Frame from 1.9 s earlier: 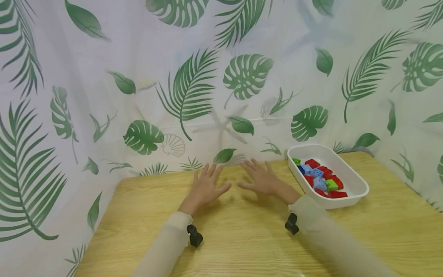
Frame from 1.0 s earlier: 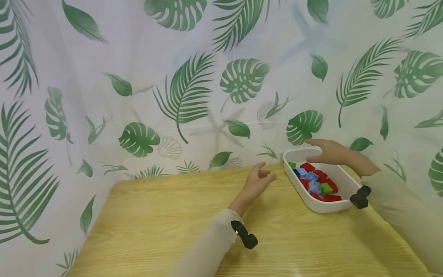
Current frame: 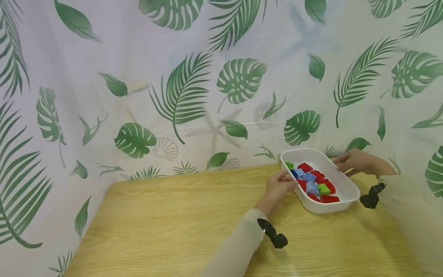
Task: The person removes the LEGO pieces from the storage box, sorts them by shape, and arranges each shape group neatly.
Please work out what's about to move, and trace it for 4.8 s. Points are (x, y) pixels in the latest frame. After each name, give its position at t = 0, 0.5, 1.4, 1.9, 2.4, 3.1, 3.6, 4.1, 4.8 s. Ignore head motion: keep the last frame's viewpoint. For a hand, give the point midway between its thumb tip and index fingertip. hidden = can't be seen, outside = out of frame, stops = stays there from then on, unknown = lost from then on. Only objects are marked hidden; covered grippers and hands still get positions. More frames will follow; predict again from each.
white plastic storage box: (320, 180) (316, 181) (283, 189) (266, 192) (258, 192) stops
light blue square brick: (312, 189) (308, 190) (277, 198) (260, 201) (251, 202) (250, 201) stops
lime green square brick: (324, 189) (320, 191) (288, 199) (270, 202) (261, 202) stops
light blue square brick: (309, 178) (306, 179) (276, 186) (260, 189) (252, 190) stops
left hand: (294, 174) (290, 176) (260, 183) (243, 186) (235, 186) (235, 181) (254, 192) stops
right hand: (332, 165) (329, 166) (300, 172) (286, 175) (278, 175) stops

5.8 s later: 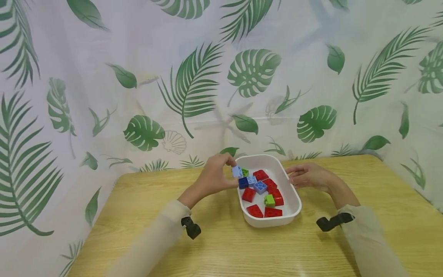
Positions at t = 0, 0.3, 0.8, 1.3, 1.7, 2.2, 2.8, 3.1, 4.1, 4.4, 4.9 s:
light blue square brick: (237, 172) (218, 169) (190, 173) (170, 179) (158, 187) (155, 188) (159, 184) stops
left hand: (242, 170) (226, 167) (202, 170) (183, 176) (173, 183) (172, 183) (174, 178) (176, 176) (234, 164) (258, 169) (271, 182)
right hand: (288, 173) (288, 173) (287, 173) (287, 173) (288, 174) (288, 174) (284, 163) stops

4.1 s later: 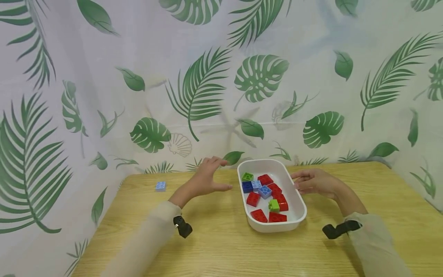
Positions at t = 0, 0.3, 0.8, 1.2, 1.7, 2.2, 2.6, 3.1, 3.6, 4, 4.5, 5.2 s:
lime green square brick: (273, 205) (273, 205) (273, 205) (275, 205) (275, 204) (276, 203) (275, 201) (273, 193) (254, 179) (213, 171) (175, 177) (170, 184)
left hand: (237, 172) (262, 179) (276, 195) (275, 199) (275, 199) (276, 200) (277, 197) (274, 190) (256, 177) (219, 170) (184, 175) (181, 181)

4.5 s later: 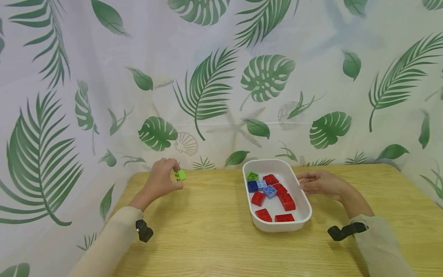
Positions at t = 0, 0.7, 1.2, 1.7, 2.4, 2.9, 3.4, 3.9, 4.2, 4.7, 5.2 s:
lime green square brick: (181, 175) (176, 182) stops
left hand: (190, 174) (187, 179) (189, 180) (189, 181) (189, 180) (189, 181) (189, 180) (195, 176) (209, 172) (241, 169) (268, 174)

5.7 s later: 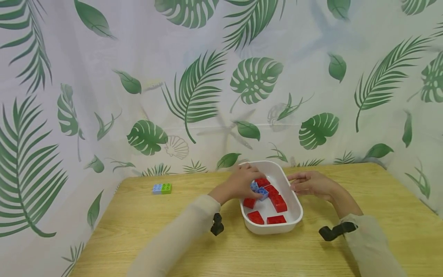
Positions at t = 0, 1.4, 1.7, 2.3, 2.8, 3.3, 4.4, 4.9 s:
light blue square brick: (262, 193) (261, 194) (261, 194) (261, 194) (265, 191) (249, 179) (190, 181) (185, 187)
left hand: (267, 184) (267, 193) (266, 192) (267, 193) (269, 189) (254, 176) (198, 178) (193, 183)

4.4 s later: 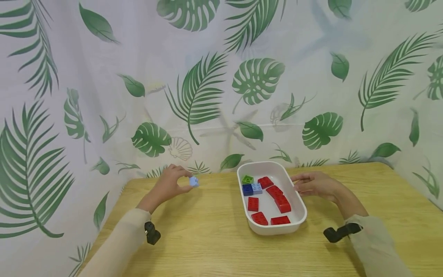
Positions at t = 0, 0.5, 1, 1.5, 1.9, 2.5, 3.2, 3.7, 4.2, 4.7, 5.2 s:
light blue square brick: (194, 182) (189, 188) (186, 189) (180, 188) stops
left hand: (202, 179) (196, 184) (193, 186) (189, 186) (188, 186) (188, 187) (191, 186) (217, 175) (257, 178) (263, 181) (263, 183)

